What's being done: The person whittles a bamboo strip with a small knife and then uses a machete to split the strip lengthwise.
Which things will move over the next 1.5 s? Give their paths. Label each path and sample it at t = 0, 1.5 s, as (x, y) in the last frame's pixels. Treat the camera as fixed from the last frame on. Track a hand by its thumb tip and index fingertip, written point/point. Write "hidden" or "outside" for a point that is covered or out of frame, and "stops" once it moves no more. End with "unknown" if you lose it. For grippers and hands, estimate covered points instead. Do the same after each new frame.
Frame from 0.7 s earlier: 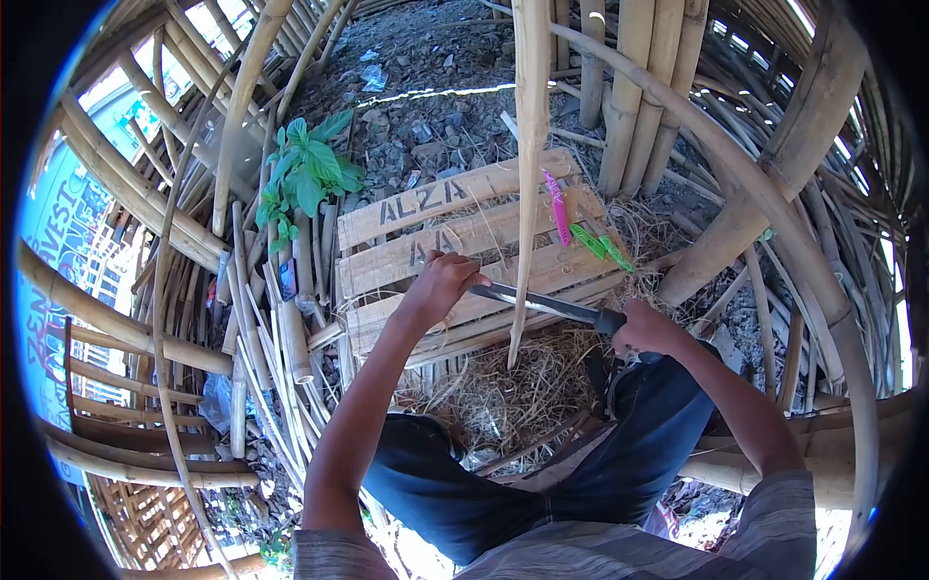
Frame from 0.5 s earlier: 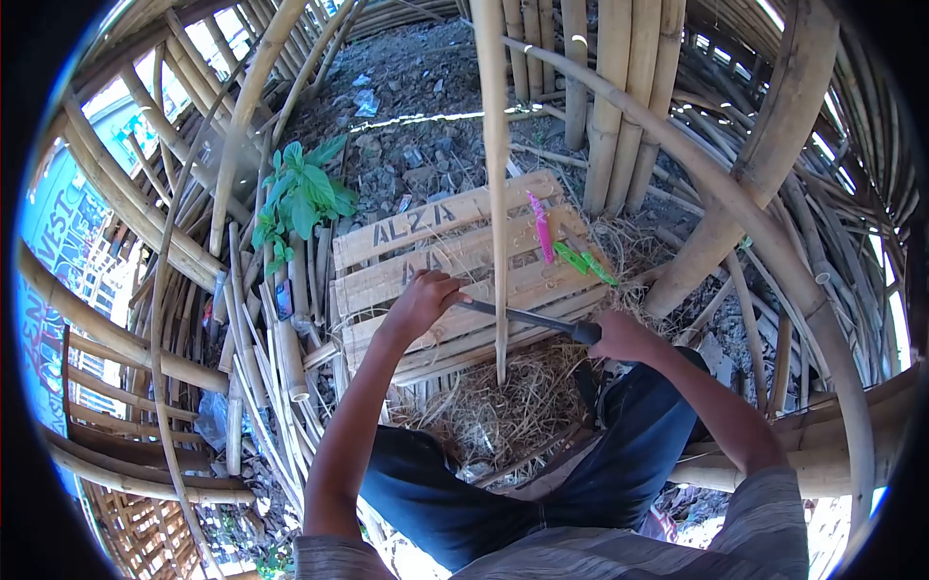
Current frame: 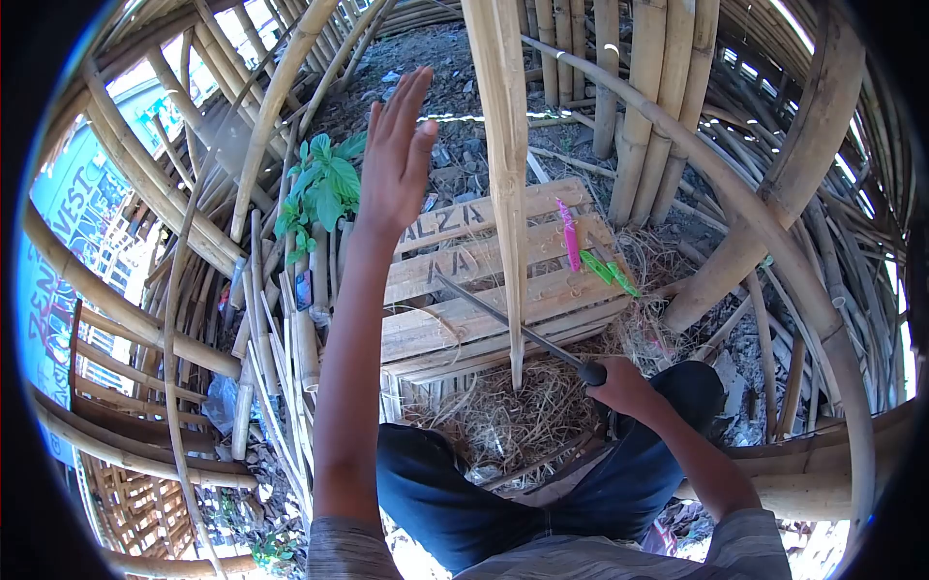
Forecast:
machete with black handle: (520, 329) (582, 416)
long bamboo strip: (507, 167) (483, 206)
left hand: (429, 124)/(429, 84) (500, 280)/(509, 240)
right hand: (587, 388)/(592, 376) (575, 423)/(578, 413)

